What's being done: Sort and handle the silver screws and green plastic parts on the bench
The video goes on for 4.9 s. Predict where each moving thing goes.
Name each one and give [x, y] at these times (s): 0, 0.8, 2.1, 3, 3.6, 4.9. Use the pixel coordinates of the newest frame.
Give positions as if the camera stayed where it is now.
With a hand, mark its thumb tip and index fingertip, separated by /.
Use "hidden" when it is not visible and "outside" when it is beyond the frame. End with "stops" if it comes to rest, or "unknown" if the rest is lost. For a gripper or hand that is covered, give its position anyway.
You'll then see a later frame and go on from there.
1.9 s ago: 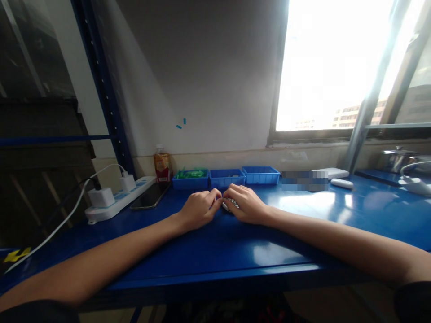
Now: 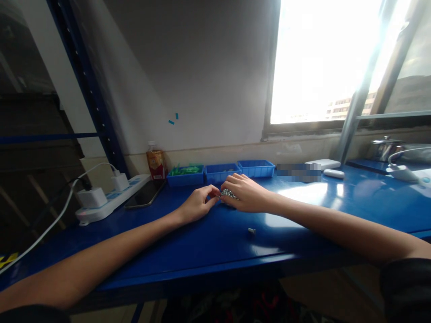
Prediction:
right hand: [221, 206]/[221, 198] [222, 203]/[222, 202] [222, 195]/[219, 194] stops

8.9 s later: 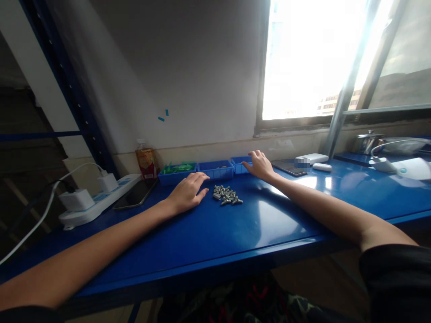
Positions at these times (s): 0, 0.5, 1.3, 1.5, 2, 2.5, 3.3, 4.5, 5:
left hand: [207, 189]/[210, 178] [204, 181]/[204, 178] [206, 182]/[205, 180] [206, 184]/[206, 180] [207, 184]/[205, 183] [208, 186]/[208, 184] [210, 185]/[207, 184] [201, 180]/[206, 164] [200, 178]/[201, 161]
right hand: [241, 162]/[244, 154] [233, 176]/[232, 173] [233, 180]/[233, 177] [233, 182]/[233, 177] [234, 178]/[233, 178] [235, 169]/[236, 167] [237, 163]/[237, 160] [235, 175]/[239, 177] [234, 177]/[237, 180]

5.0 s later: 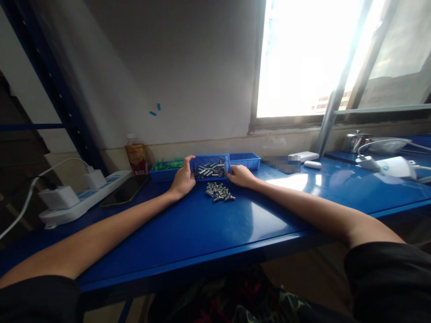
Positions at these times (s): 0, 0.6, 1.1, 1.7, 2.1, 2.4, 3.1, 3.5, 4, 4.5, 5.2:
silver screw with sleeve: hidden hidden hidden [202, 190] [204, 189] [205, 189] [206, 188] [204, 189] [206, 189] [202, 188] [216, 150]
left hand: [192, 175]/[194, 158] [200, 173]/[202, 170] [188, 182]/[201, 170] [204, 195]/[205, 191] [205, 192]/[201, 195] [204, 191]/[201, 197] [205, 190]/[203, 193] [205, 194]/[205, 192] [205, 192]/[202, 195] [203, 193]/[203, 190] [206, 196]/[212, 185]
right hand: [227, 174]/[231, 177] [228, 163]/[231, 171] [212, 184]/[216, 181] [205, 192]/[207, 192] [207, 198]/[205, 190] [207, 192]/[208, 191] [208, 192]/[208, 187] [207, 190]/[210, 191] [209, 194]/[207, 188] [205, 190]/[206, 190] [217, 156]/[219, 152]

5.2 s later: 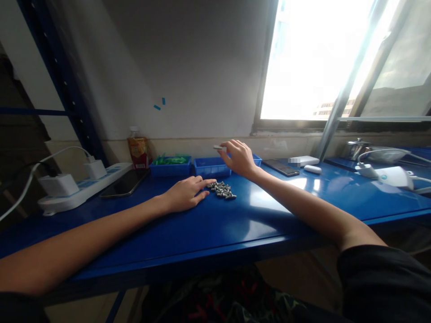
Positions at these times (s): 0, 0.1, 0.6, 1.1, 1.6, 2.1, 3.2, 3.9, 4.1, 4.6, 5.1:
left hand: [207, 193]/[214, 182] [208, 193]/[215, 186] [205, 193]/[208, 189] [205, 192]/[208, 185] [202, 191]/[202, 189] [205, 190]/[206, 191] [205, 190]/[206, 185] [204, 187]/[204, 189] stops
right hand: [221, 154]/[222, 150] [224, 158]/[226, 152] [203, 205]/[200, 199] [206, 195]/[204, 185] [207, 196]/[204, 186] [214, 187]/[206, 185] [208, 185]/[210, 188] stops

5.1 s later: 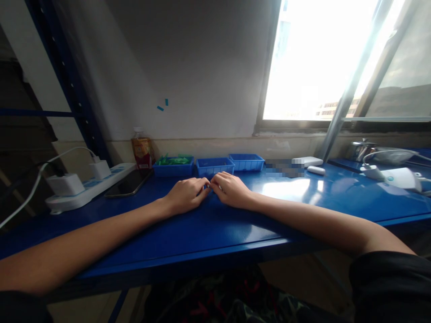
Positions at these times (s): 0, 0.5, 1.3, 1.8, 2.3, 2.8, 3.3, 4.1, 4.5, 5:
silver screw with sleeve: [209, 185] [209, 184] [252, 157] hidden hidden hidden hidden hidden hidden hidden
right hand: [211, 185]/[213, 187] [212, 186]/[209, 184] [252, 156]/[252, 156] [222, 172]/[222, 169] [209, 190]/[212, 184] [211, 189]/[211, 187] [213, 184]/[217, 189] [213, 189]/[212, 184] [213, 185]/[214, 184] [213, 185]/[215, 188]

